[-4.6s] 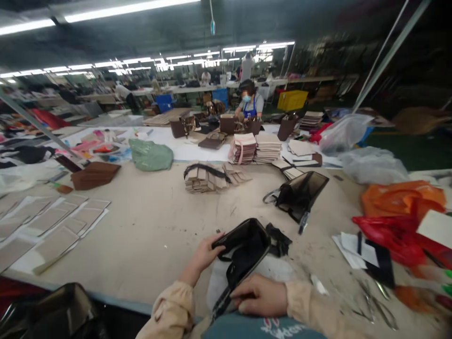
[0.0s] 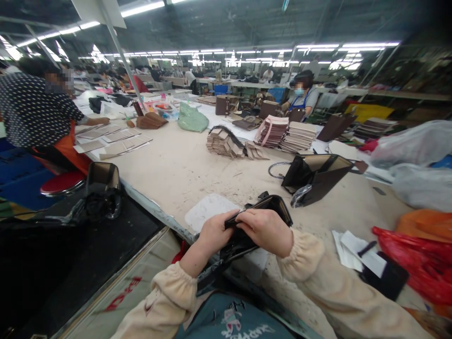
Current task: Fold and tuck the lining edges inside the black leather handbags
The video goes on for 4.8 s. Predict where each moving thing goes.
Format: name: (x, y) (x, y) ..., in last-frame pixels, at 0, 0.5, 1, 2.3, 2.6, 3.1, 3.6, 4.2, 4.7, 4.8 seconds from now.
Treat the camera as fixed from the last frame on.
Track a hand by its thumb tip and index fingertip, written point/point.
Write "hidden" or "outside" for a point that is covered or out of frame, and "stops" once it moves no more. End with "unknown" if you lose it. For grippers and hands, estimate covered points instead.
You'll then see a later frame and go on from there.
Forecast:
left hand: (232, 227)/(240, 211) (232, 226)/(240, 211) (232, 227)/(241, 212) (233, 221)/(237, 216) (235, 220)/(237, 217) (234, 220)/(236, 217) (233, 219)/(236, 218) (236, 222)/(236, 218) (242, 220)/(242, 218) (242, 219)/(242, 218)
right hand: (240, 224)/(239, 224) (241, 225)/(235, 222) (241, 224)/(242, 223) (241, 216)/(243, 220) (242, 216)/(245, 220) (250, 217)/(249, 217) (251, 211)/(254, 215) stops

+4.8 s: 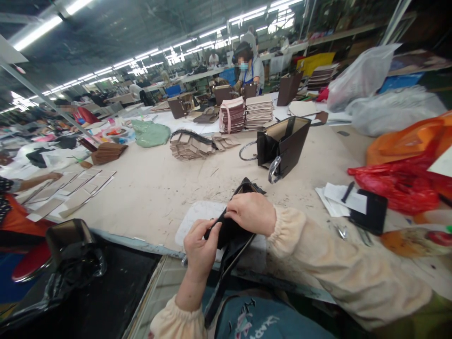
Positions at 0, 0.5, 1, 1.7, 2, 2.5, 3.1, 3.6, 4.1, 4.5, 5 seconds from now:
black leather handbag: (235, 234) (237, 233) (238, 232) (237, 230) (237, 229) (237, 227) (239, 228) (237, 227) (238, 229) (238, 224) (238, 223)
left hand: (218, 225)/(219, 224) (217, 225)/(218, 226) (218, 224)/(218, 226) (219, 223)/(218, 224) (223, 217)/(222, 214) (219, 211)/(219, 216) (220, 211)/(219, 219) (222, 213)/(220, 220) (225, 208)/(224, 205) (221, 202)/(222, 207) (222, 203)/(223, 208)
right hand: (226, 213)/(232, 215) (230, 214)/(233, 215) (232, 207)/(236, 208) (231, 206)/(235, 207) (230, 204)/(235, 206) (233, 199)/(237, 200) (233, 197)/(237, 200) (233, 198)/(236, 194) (233, 198)/(234, 197) (242, 190)/(240, 187) (240, 188)/(241, 189)

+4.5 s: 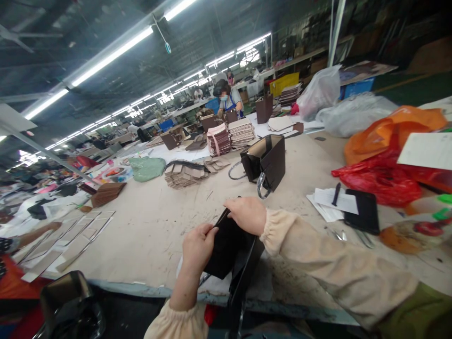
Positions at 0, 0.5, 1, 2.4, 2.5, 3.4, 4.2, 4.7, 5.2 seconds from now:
black leather handbag: (232, 250) (232, 249) (233, 250) (235, 246) (235, 247) (238, 243) (240, 245) (241, 241) (235, 253)
left hand: (214, 229)/(215, 233) (215, 229)/(216, 234) (215, 230)/(217, 237) (223, 219)/(224, 227) (224, 220)/(225, 226) (227, 213)/(230, 215) (230, 207)/(230, 211) (230, 205)/(230, 210) (214, 231)/(212, 242)
right hand: (230, 213)/(229, 210) (228, 212)/(231, 212) (228, 212)/(230, 213) (232, 207)/(235, 209) (232, 207)/(235, 209) (236, 203)/(234, 200) (237, 203)/(232, 197) (252, 304)/(245, 268) (266, 308)/(245, 288)

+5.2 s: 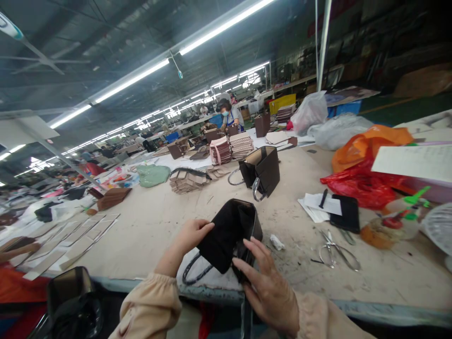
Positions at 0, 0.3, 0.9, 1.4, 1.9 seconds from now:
black leather handbag: (230, 239) (230, 248) (228, 258) (231, 268) (233, 261)
left hand: (213, 221)/(211, 232) (210, 233)/(209, 243) (210, 262)/(214, 276) (234, 286)/(239, 313) (218, 245)/(217, 240)
right hand: (254, 281)/(236, 263) (265, 274)/(248, 245) (253, 242)/(242, 220) (247, 235)/(237, 213) (243, 244)/(236, 215)

